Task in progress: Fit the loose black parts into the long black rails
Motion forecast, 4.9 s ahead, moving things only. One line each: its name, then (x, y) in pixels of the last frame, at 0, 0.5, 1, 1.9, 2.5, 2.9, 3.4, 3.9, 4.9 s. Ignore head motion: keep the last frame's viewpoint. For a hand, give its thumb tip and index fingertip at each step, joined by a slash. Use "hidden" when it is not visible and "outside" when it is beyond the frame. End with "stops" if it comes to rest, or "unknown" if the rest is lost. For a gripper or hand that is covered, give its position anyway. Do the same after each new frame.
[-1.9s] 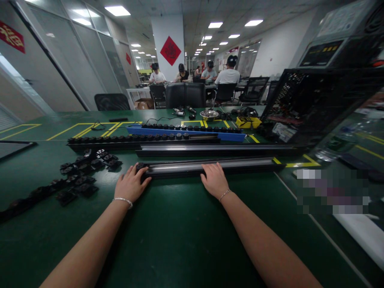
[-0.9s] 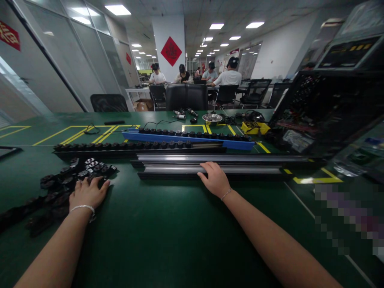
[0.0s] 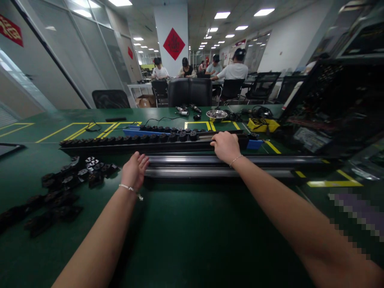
long black rail with socket modules: (155, 143) (159, 150) (146, 178) (197, 190) (212, 183) (211, 180) (221, 182) (225, 182) (236, 180)
black socket module: hidden hidden hidden hidden hidden hidden (124, 179) (142, 178) (158, 178)
left hand: (138, 154)/(141, 153) (136, 151)/(147, 152) (126, 182)/(137, 175) (193, 199)/(194, 199) (205, 188)/(214, 196) (115, 177)/(108, 171) (131, 178)/(122, 174) (150, 187)/(138, 172) (162, 181)/(158, 170)
right hand: (212, 142)/(212, 144) (243, 159)/(242, 159) (284, 205)/(280, 204) (323, 198)/(318, 198) (331, 194)/(325, 192) (331, 191)/(324, 178) (318, 184)/(318, 173) (325, 184)/(330, 174) (220, 187)/(214, 171)

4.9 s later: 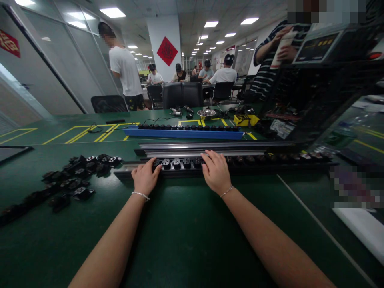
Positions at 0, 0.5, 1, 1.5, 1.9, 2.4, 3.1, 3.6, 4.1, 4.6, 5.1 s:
black socket module: (156, 164) (147, 165) (137, 165) (123, 166) (114, 166) (112, 166) (103, 171) hidden hidden hidden hidden
black socket module: (166, 164) (166, 164) (166, 164) (166, 164) (166, 164) (166, 164) (166, 164) (166, 164) (162, 163) (159, 164) (153, 165)
left hand: (160, 165)/(156, 158) (151, 164)/(147, 159) (139, 165)/(135, 160) (127, 166)/(122, 161) (117, 166)/(113, 161) (117, 165)/(111, 161) (102, 171)/(103, 167) unknown
right hand: (205, 165)/(201, 154) (198, 172)/(193, 161) stops

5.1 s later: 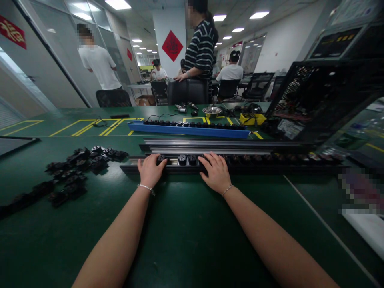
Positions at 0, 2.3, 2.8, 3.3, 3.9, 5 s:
black socket module: (161, 160) (127, 157) (122, 158) (100, 166) (96, 163) hidden
left hand: (164, 159)/(161, 155) (132, 157)/(129, 155) (128, 157)/(123, 156) (103, 164)/(99, 168) (105, 163)/(98, 159) (184, 160)/(181, 152)

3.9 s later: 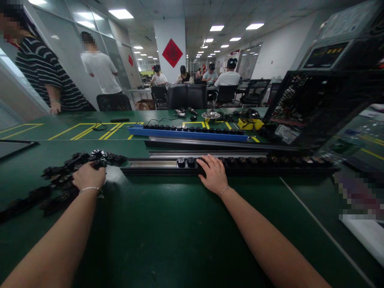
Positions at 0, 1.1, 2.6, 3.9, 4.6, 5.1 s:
black socket module: (181, 162) (180, 161) (155, 162) (136, 163) (125, 162) (122, 162)
left hand: (104, 167)/(97, 163) (183, 165)/(181, 157) (157, 164)/(156, 158) (139, 164)/(136, 158) (129, 164)/(128, 158) (125, 164)/(126, 159)

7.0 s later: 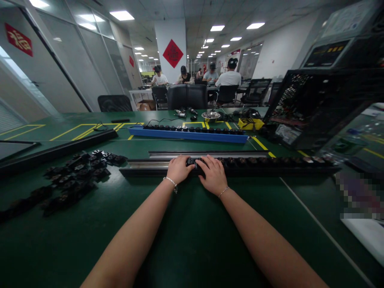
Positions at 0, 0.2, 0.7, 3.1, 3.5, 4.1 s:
black socket module: (190, 162) (190, 162) (182, 162) (121, 163) (90, 164) (94, 166)
left hand: (194, 164)/(191, 158) (194, 164)/(191, 158) (185, 165)/(184, 158) (121, 166)/(121, 161) (97, 165)/(88, 164) (106, 164)/(97, 162)

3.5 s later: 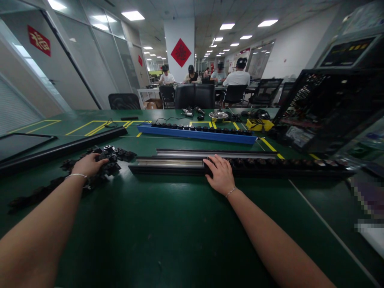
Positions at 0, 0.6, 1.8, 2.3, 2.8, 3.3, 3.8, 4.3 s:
black socket module: (207, 164) (207, 164) (204, 162) (197, 162) (184, 161) (171, 161) (159, 161) (149, 161)
left hand: (108, 160)/(100, 158) (116, 159)/(108, 156) (207, 163)/(204, 157) (198, 163)/(197, 157) (186, 163)/(187, 157) (172, 163)/(173, 156) (160, 162)/(162, 157) (150, 162)/(153, 156)
right hand: (209, 174)/(204, 161) (208, 174)/(204, 161) (219, 168)/(219, 157) stops

